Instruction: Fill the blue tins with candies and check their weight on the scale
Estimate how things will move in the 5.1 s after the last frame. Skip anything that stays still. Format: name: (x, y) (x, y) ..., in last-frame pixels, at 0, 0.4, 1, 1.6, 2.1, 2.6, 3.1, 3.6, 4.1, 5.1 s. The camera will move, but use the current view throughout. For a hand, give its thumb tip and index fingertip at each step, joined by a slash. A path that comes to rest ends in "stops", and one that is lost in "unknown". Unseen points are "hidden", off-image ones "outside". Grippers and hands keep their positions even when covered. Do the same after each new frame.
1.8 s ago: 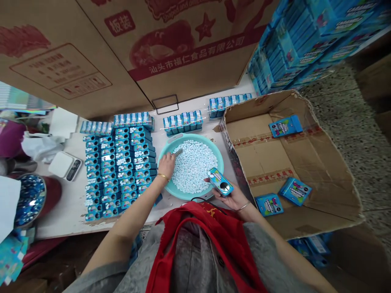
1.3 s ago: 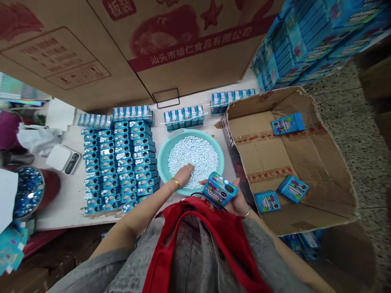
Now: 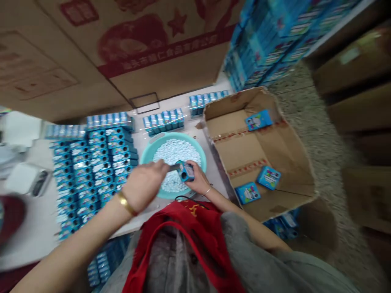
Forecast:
metal scoop: (173, 168) (172, 151) (179, 172) (186, 170) (177, 161) (183, 176) (181, 167) (165, 158) (177, 175) (132, 221)
blue candy tin: (186, 172) (194, 163) (203, 161) (190, 169) (196, 160) (198, 158) (187, 167) (187, 167) (194, 161) (131, 234)
left hand: (161, 172)/(168, 171) (168, 157)/(173, 154) (173, 179)/(174, 173) (175, 176)/(182, 167) (170, 167)/(174, 164) (179, 183)/(181, 177) (171, 174)/(175, 171) (161, 167)/(163, 162) (173, 181)/(175, 177) (130, 239)/(128, 225)
right hand: (187, 180)/(187, 162) (194, 170)/(196, 159) (202, 168)/(205, 158) (195, 173)/(189, 164) (197, 166)/(198, 157) (198, 164)/(200, 156) (192, 172)/(186, 163) (187, 172)/(188, 164) (194, 167)/(196, 159) (169, 213)/(162, 191)

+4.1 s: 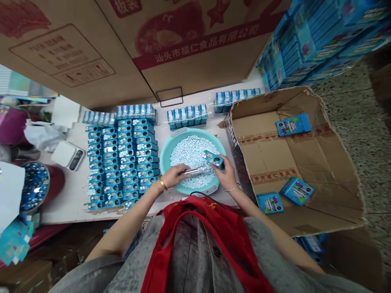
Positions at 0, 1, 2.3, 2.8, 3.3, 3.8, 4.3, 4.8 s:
metal scoop: (194, 171) (149, 206) (189, 156) (196, 165) (194, 164) (200, 164) (187, 152) (200, 170)
blue candy tin: (214, 159) (151, 216) (116, 209) stops
blue candy tin: (297, 191) hidden (283, 165) (245, 163) (227, 163) (208, 165) (216, 156) (218, 153)
left hand: (190, 176)/(192, 172) (147, 222)/(145, 209) (186, 162)/(186, 158) (192, 170)/(199, 165) (189, 169)/(191, 162) (189, 166)/(195, 164) (180, 156)/(184, 155) (194, 175)/(197, 170)
right hand: (213, 165)/(216, 157) (183, 206)/(179, 184) (268, 166)/(290, 157) (250, 165)/(245, 152) (226, 168)/(231, 159) (210, 170)/(207, 162) (217, 163)/(221, 155) (220, 162)/(224, 153)

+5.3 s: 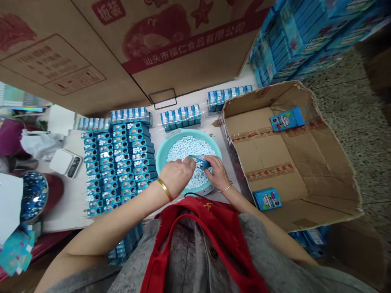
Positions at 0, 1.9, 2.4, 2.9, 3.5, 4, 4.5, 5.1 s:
metal scoop: (197, 164) (191, 157) (187, 159) (191, 152) (195, 159) (197, 157) (185, 160) (190, 164)
blue candy tin: (200, 163) (219, 154) (207, 156) (205, 159) (216, 151) (202, 158) (212, 157) (212, 154)
left hand: (187, 168)/(190, 167) (190, 163)/(193, 158) (180, 165)/(184, 159) (180, 156)/(184, 156) (190, 164)/(193, 158) (188, 161)/(190, 162) (179, 162)/(183, 162) (184, 169)/(187, 165)
right hand: (207, 168)/(202, 160) (216, 162)/(224, 154) (211, 162)/(210, 154) (210, 163)/(208, 155) (216, 158)/(220, 149) (209, 164)/(205, 156) (213, 162)/(214, 153) (213, 160)/(215, 151)

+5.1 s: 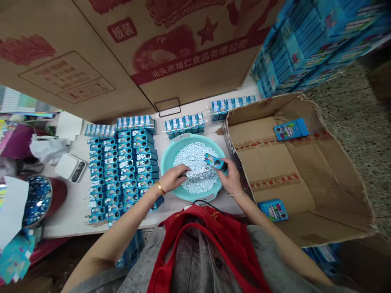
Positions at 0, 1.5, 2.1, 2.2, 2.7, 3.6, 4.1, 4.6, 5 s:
metal scoop: (194, 173) (145, 127) (182, 146) (186, 152) (193, 165) (200, 171) (187, 159) (196, 177) (197, 170)
blue candy tin: (215, 162) (150, 136) (156, 137) stops
blue candy tin: (291, 129) (291, 129) (284, 131) (290, 140) (285, 163) (208, 171) (215, 166) (221, 160) (209, 168)
left hand: (188, 178)/(190, 173) (150, 136)/(145, 133) (177, 152)/(179, 147) (181, 155)/(182, 151) (191, 170)/(197, 168) (188, 175)/(194, 171) (181, 164)/(184, 160) (196, 181)/(199, 176) (187, 175)/(193, 171)
right hand: (217, 169)/(219, 160) (263, 145)/(269, 140) (283, 118)/(285, 125) (284, 123)/(287, 133) (291, 167)/(289, 165) (215, 178)/(212, 169) (219, 174)/(219, 165) (222, 170)/(228, 159) (217, 175)/(214, 166)

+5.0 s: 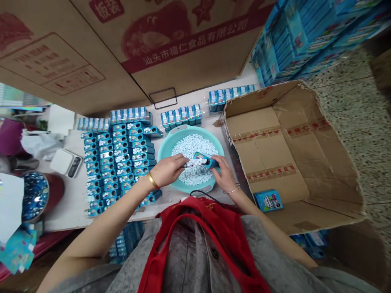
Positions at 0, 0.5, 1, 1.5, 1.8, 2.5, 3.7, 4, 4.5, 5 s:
metal scoop: (193, 163) (189, 150) (198, 168) (198, 165) (193, 155) (198, 170) (198, 167) (196, 169) (199, 165) (191, 165)
blue candy tin: (206, 160) (208, 159) (216, 154) (204, 163) (207, 161) hidden (215, 153) (215, 154) (203, 161) (193, 169)
left hand: (183, 168)/(189, 164) (179, 155)/(183, 152) (195, 174)/(199, 170) (189, 169)/(193, 166) (183, 161)/(186, 159) (194, 175)/(196, 170) (196, 172)/(199, 169) (191, 174)/(193, 169) (189, 169)/(190, 171) (182, 171)/(185, 162)
right hand: (213, 168)/(210, 158) (214, 167)/(213, 158) (218, 163)/(222, 154) (211, 170)/(208, 161) (213, 168)/(212, 159) unknown

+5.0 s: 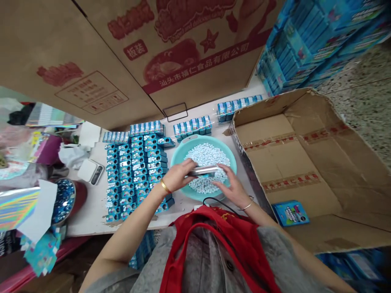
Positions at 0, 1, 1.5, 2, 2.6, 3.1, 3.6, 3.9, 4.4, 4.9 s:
metal scoop: (203, 170) (190, 151) (203, 153) (208, 176) (202, 167) (207, 171) (197, 154) (206, 169) (203, 172) (209, 166)
blue candy tin: (205, 175) (167, 145) stops
blue candy tin: (291, 213) (284, 206) (277, 205) (283, 195) (242, 178) (214, 170) (219, 166) (221, 165) (221, 165) (213, 167)
left hand: (195, 175)/(197, 167) (185, 159)/(186, 155) (197, 160)/(202, 155) (207, 182)/(213, 175) (196, 173)/(199, 167) (195, 174)/(198, 172) (187, 159)/(192, 157) (202, 173)/(207, 171) (195, 177)/(199, 172) (200, 171)/(201, 172)
right hand: (217, 179)/(220, 165) (278, 196)/(297, 204) (269, 204)/(282, 203) (281, 196)/(295, 188) (239, 185)/(243, 176) (220, 177)/(213, 166) (224, 174)/(219, 164) (225, 173)/(224, 163) (225, 172)/(223, 162) (217, 175)/(213, 165)

